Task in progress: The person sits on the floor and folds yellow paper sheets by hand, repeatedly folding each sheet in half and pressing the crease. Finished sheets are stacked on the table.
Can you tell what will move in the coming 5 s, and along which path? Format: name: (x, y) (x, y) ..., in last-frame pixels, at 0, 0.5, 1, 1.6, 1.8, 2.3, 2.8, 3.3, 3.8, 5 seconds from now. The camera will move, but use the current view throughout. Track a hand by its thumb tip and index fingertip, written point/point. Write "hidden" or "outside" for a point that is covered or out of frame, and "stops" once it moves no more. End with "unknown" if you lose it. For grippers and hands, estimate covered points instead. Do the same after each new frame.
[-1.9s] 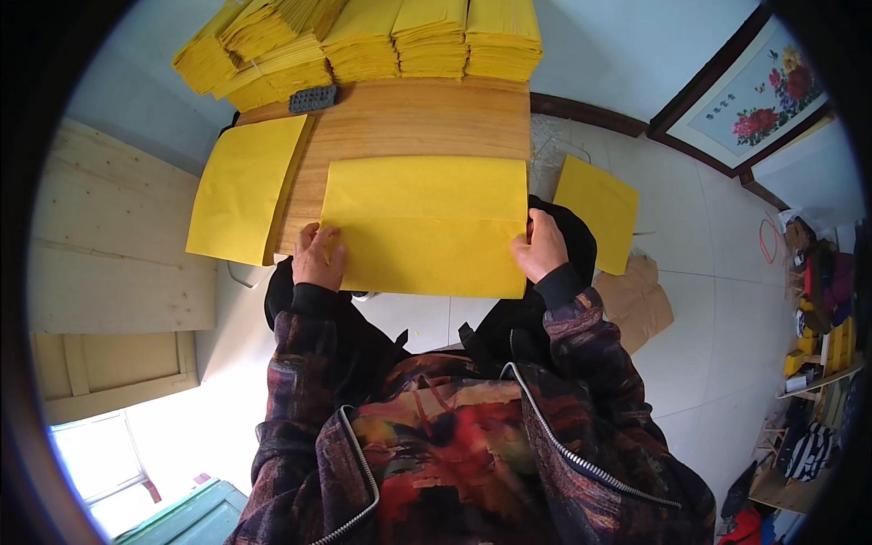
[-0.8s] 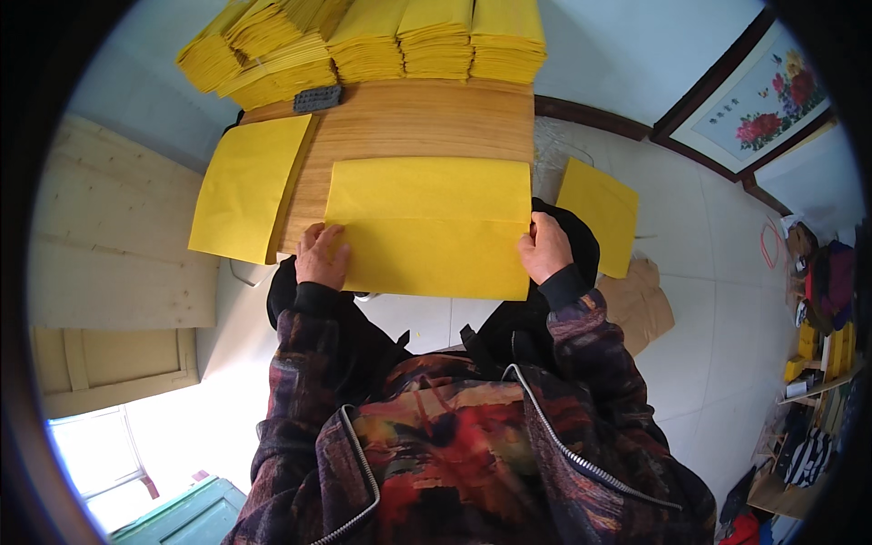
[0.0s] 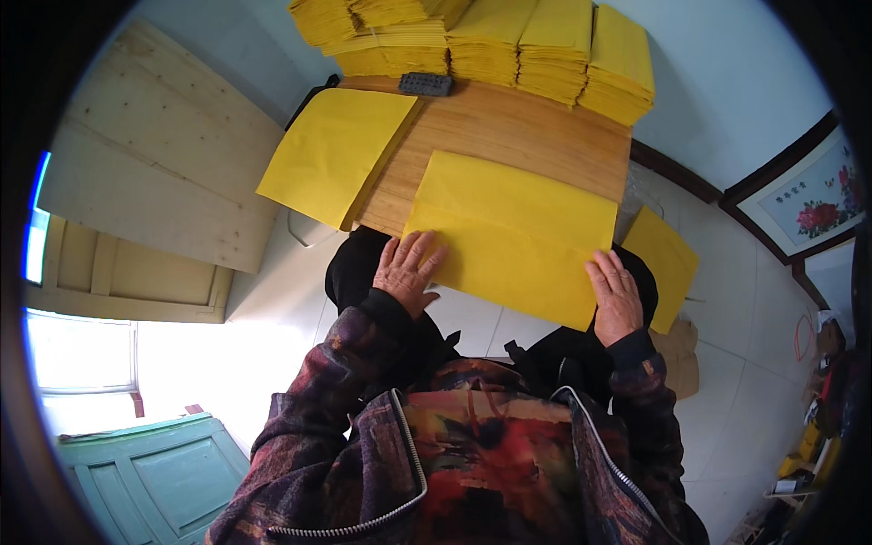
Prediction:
folded bunch of yellow paper sheets: (510, 238) (511, 239) (515, 221) (520, 214) (518, 214) (517, 215) (516, 214) (517, 213) (513, 215) (510, 215)
left hand: (436, 292)/(446, 249) (416, 259)/(429, 246) (415, 237)/(425, 229) (418, 218)/(427, 210) (425, 201)/(431, 194) (434, 193)/(438, 184) (434, 194)/(438, 184) (433, 195)/(439, 186) (439, 196)/(440, 185) (429, 193)/(427, 171)
right hand: (605, 294)/(594, 264) (602, 293)/(591, 265) (600, 293)/(597, 266) (600, 278)/(604, 274) (602, 272)/(604, 274) (602, 266)/(610, 253) (601, 261)/(611, 253) (609, 258)/(620, 246) (540, 245)/(551, 214) (546, 246)/(556, 212)

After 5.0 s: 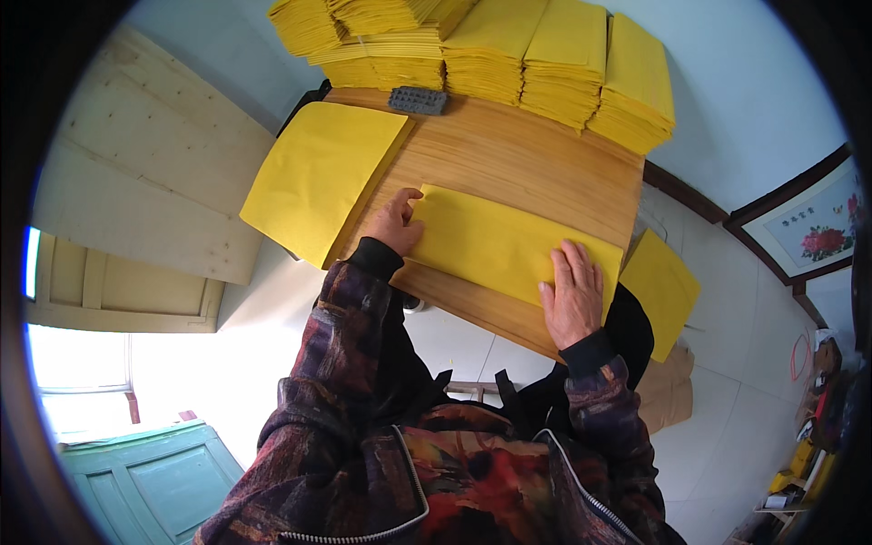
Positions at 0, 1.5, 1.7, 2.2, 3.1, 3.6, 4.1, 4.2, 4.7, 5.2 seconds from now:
left hand: (419, 225)/(418, 199) (456, 240)/(451, 203) (456, 242)/(449, 203) (454, 243)/(446, 203) (466, 245)/(455, 205) (458, 244)/(451, 204) (455, 244)/(454, 206) (455, 245)/(454, 206) (510, 267)/(513, 224) (459, 234)/(458, 196)
right hand: (544, 288)/(556, 252) (442, 258)/(456, 224) (455, 256)/(475, 223) (540, 278)/(585, 246) (540, 268)/(574, 232) (599, 280)/(623, 256) (521, 272)/(548, 237) (528, 274)/(560, 240) (541, 278)/(571, 243) (458, 256)/(483, 218)

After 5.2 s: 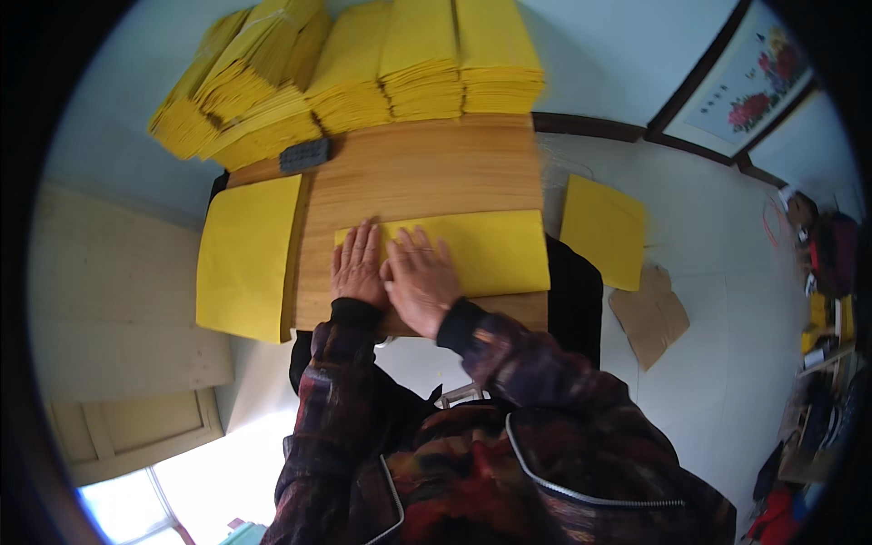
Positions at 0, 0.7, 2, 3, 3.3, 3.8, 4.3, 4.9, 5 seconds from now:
folded bunch of yellow paper sheets: (441, 256) (441, 256) (441, 256) (428, 288) (380, 278) (424, 200) (420, 193) (435, 287) (430, 290)
left hand: (387, 261)/(373, 227) (387, 259)/(371, 225) (393, 259)/(374, 225) (418, 320)/(424, 314) (398, 316)/(394, 296) (411, 263)/(406, 241) (413, 258)/(411, 241) (431, 293)/(431, 284) (428, 298)/(426, 290)
right hand: (391, 283)/(399, 239) (483, 262)/(517, 217) (420, 258)/(433, 214) (462, 287)/(461, 266) (450, 300)/(446, 283) (453, 251)/(449, 234) (457, 253)/(454, 237) (485, 263)/(488, 250) (534, 263)/(531, 259)

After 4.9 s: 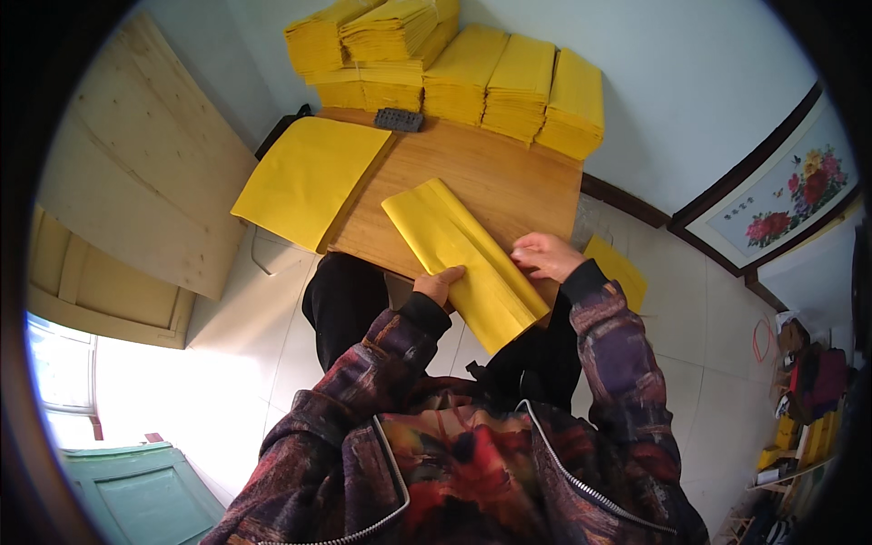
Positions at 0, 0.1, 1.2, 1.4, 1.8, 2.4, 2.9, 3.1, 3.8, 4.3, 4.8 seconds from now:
folded bunch of yellow paper sheets: (465, 263) (458, 265) (453, 283) (459, 284) (499, 277) (503, 178) (496, 186) (503, 192) (487, 232) stops
left hand: (461, 264)/(460, 261) (455, 269)/(453, 265) (463, 299)/(467, 305) (464, 312)/(469, 316) (478, 278)/(483, 246) (470, 220)/(478, 198) (469, 247)/(472, 233) (469, 234)/(473, 225) (428, 263)/(428, 240) (415, 279)/(425, 259) (460, 296)/(467, 270)
right hand: (515, 254)/(518, 249) (555, 264)/(553, 263) (475, 310)/(464, 308) (480, 311)/(471, 308) (506, 304)/(508, 282) (527, 213)/(519, 196) (507, 235)/(505, 227) (508, 227)/(505, 222) (493, 295)/(494, 297) (488, 295)/(492, 296) (487, 292)/(486, 291)

